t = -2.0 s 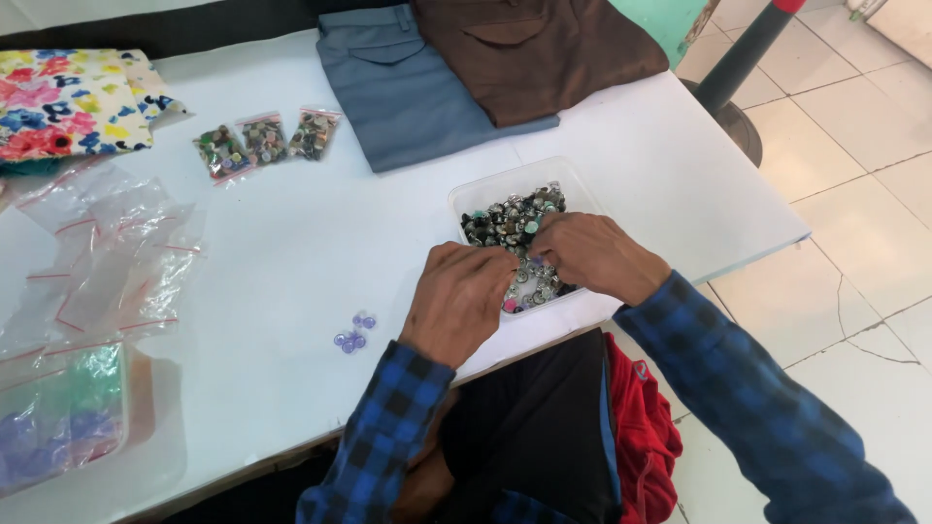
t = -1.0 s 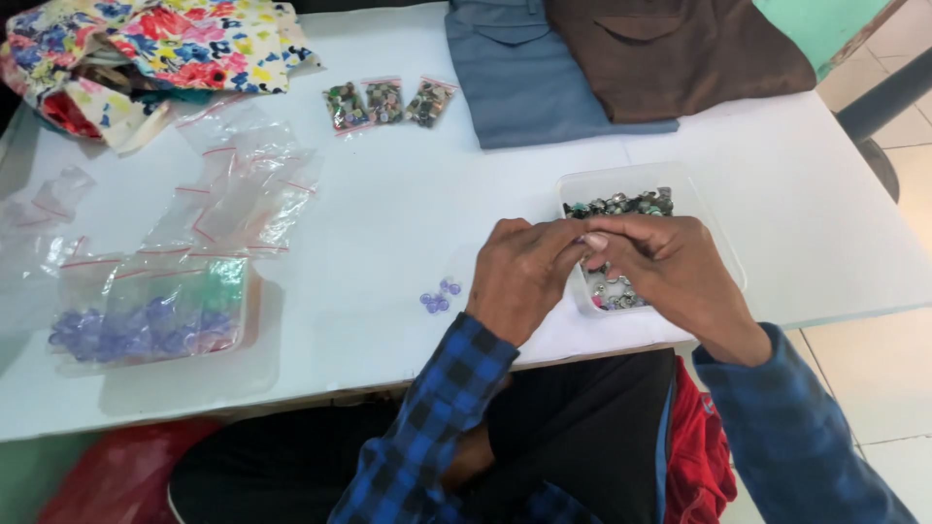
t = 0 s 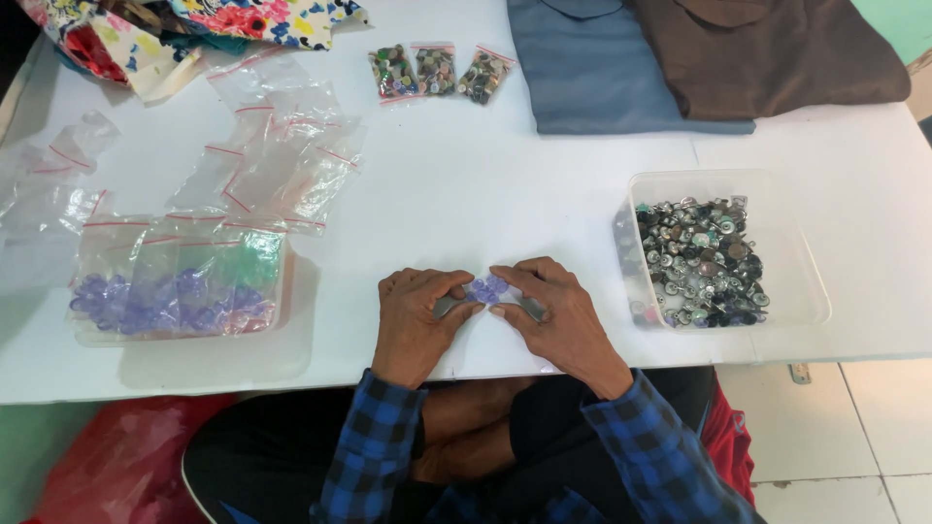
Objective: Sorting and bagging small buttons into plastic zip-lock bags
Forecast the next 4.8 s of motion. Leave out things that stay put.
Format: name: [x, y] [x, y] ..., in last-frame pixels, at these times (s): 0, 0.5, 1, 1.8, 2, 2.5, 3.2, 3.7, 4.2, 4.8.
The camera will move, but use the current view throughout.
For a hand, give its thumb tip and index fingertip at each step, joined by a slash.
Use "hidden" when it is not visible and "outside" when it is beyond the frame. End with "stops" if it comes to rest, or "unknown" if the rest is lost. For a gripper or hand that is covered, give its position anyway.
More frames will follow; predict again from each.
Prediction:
left hand: [479, 302]/[472, 278] [476, 309]/[471, 276] [521, 297]/[521, 267] [678, 273]/[696, 260] [681, 274]/[696, 261] [674, 274]/[692, 264] [672, 276]/[690, 266] [672, 279]/[693, 255] [685, 264]/[692, 259] [687, 260]/[696, 252]
right hand: [499, 307]/[492, 272] [498, 304]/[496, 268] [678, 317]/[660, 289] [732, 270]/[672, 269] [731, 297]/[713, 304] [735, 294]/[723, 304] [749, 276]/[733, 288] [735, 258]/[712, 267] [709, 298]/[694, 301] [696, 309]/[682, 312]

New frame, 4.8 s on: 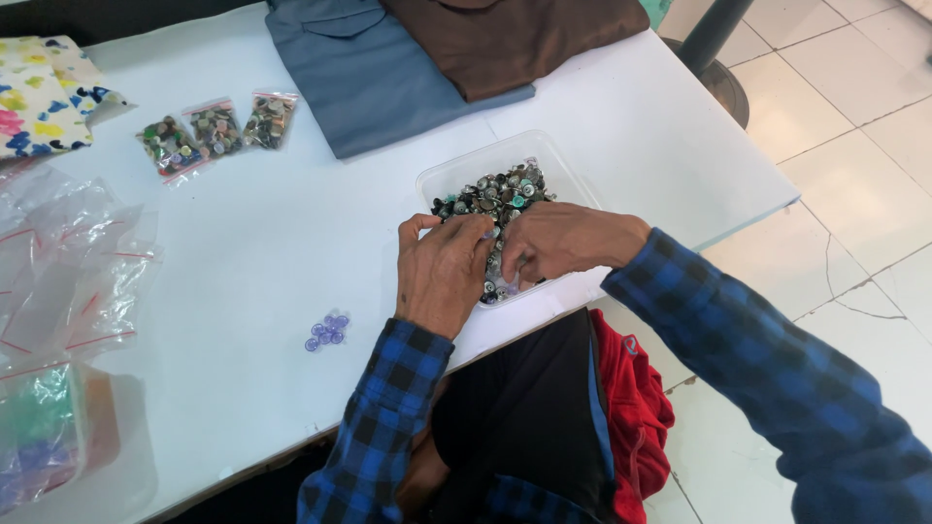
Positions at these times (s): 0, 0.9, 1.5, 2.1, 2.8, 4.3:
purple button: [502, 284] [449, 265] [316, 367] hidden hidden hidden
left hand: [488, 239]/[491, 229] [420, 294]/[417, 286] [312, 363]/[300, 344] [311, 365]/[303, 340] [188, 330]/[166, 318] [152, 353]/[121, 332]
right hand: [518, 277]/[510, 284] [456, 276]/[442, 256] [329, 368]/[311, 350] [321, 367]/[304, 327] [182, 347]/[174, 333] [56, 268]/[49, 262]

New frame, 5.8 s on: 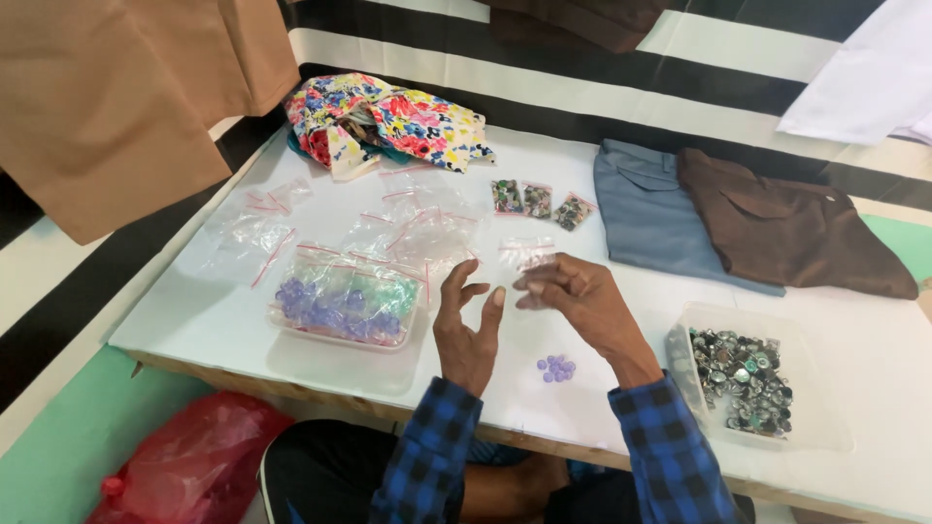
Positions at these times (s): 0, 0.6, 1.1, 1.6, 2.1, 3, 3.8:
small clear zip-lock bag: [527, 268] [525, 300] [547, 325] [542, 341] [548, 378] [515, 374] [527, 361]
left hand: [500, 293]/[471, 260] [527, 308]/[522, 311] [545, 338]/[545, 328] [545, 350]/[534, 357] [513, 389]/[536, 392] [503, 371]/[498, 349] [525, 354]/[538, 336]
right hand: [531, 290]/[523, 272] [557, 310]/[550, 305] [566, 332]/[556, 340] [562, 344]/[564, 328] [596, 398]/[556, 383] [603, 367]/[584, 349] [594, 366]/[580, 352]

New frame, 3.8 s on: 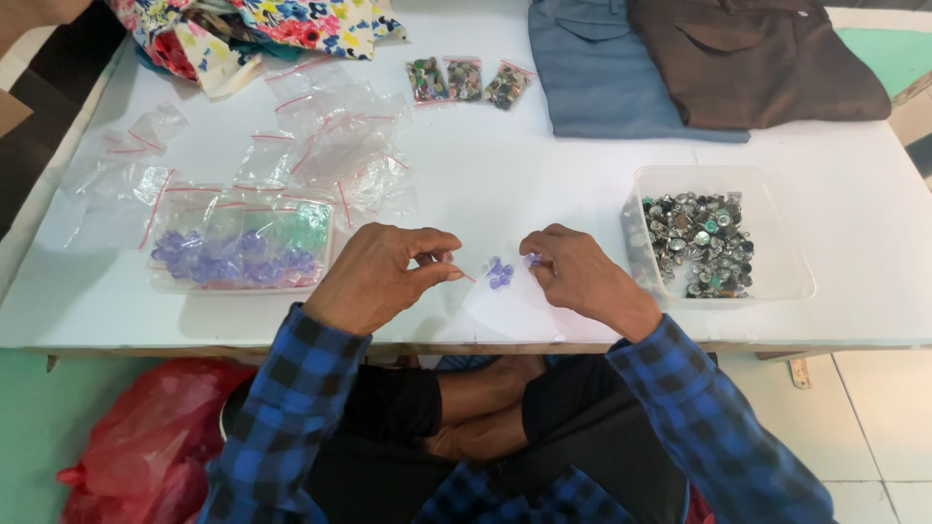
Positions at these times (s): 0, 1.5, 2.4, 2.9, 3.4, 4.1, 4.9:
small pile of purple buttons: [501, 272] [496, 273] [484, 279] [484, 279] [503, 268] [440, 269] [457, 262]
small clear zip-lock bag: [451, 277] [442, 263] [444, 268] [430, 257] [434, 259] [438, 256] [457, 242]
left hand: [447, 270]/[460, 246] [435, 250]/[441, 226] [445, 254]/[451, 230] [429, 249]/[434, 222] [434, 249]/[438, 225] [441, 250]/[446, 225] [467, 205]/[451, 198]
right hand: [537, 264]/[522, 251] [515, 267]/[499, 262] [490, 236]/[478, 227] [492, 269]/[488, 248] [508, 267]/[496, 260] [454, 236]/[443, 211] [474, 213]/[471, 198]

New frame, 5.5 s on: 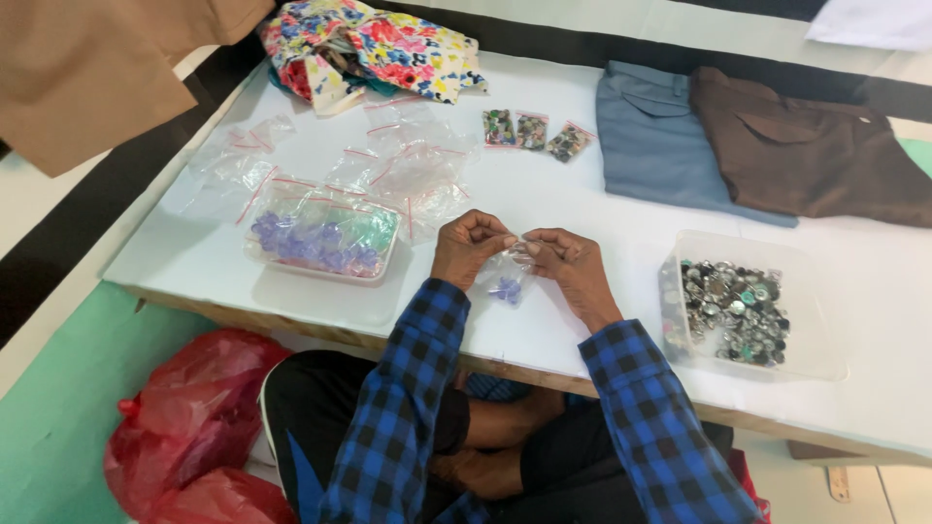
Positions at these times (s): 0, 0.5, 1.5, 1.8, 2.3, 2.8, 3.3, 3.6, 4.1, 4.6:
small pile of purple buttons: [505, 291] [509, 254] [380, 265] [373, 267] [361, 270] stops
small clear zip-lock bag: [508, 272] [521, 242] [388, 239] [360, 233] [360, 240] [361, 243] [364, 251] stops
left hand: [515, 241]/[504, 226] [529, 272]/[514, 225] [373, 241]/[361, 244] [338, 240]/[296, 221] [317, 235]/[275, 208] [294, 225]/[289, 211] [318, 241]/[281, 203] [335, 244]/[274, 207] [344, 249]/[268, 215] [354, 259]/[281, 219]
right hand: [526, 246]/[525, 235] [549, 232]/[550, 220] [410, 213]/[412, 209] [366, 209]/[369, 196] [363, 195]/[363, 171] [355, 206]/[352, 189] [360, 192]/[350, 178] [357, 197]/[350, 182] [359, 205]/[349, 182] [411, 199]/[428, 155]

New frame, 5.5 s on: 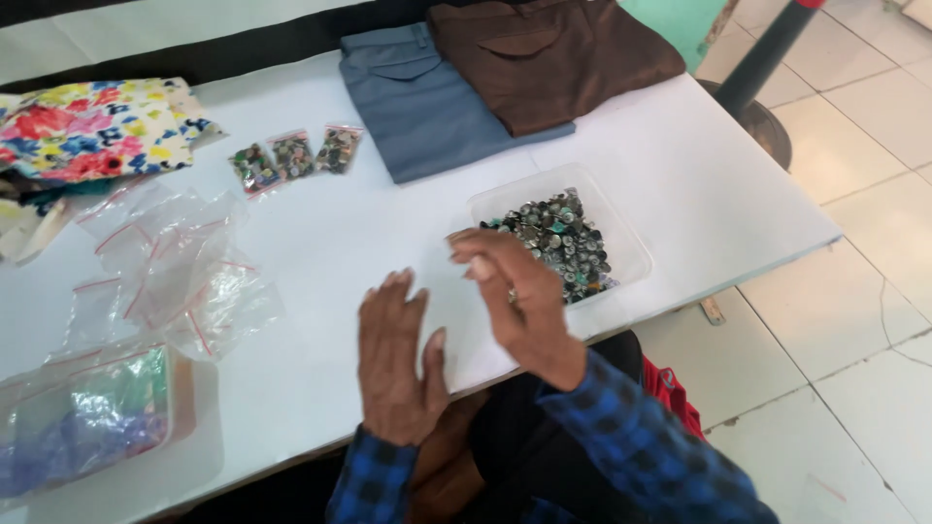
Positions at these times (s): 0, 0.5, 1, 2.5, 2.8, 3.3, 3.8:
left hand: [437, 334]/[423, 294] [502, 271]/[500, 259] [501, 260]/[506, 259] [541, 249]/[534, 225] [542, 249]/[541, 230] [523, 235]/[527, 232] [514, 233]/[516, 227]
right hand: [479, 263]/[455, 249] [526, 255]/[505, 247] [556, 227]/[550, 236] [568, 232]/[564, 232] [553, 237]/[543, 245] [548, 240]/[538, 236] [544, 225]/[530, 220]

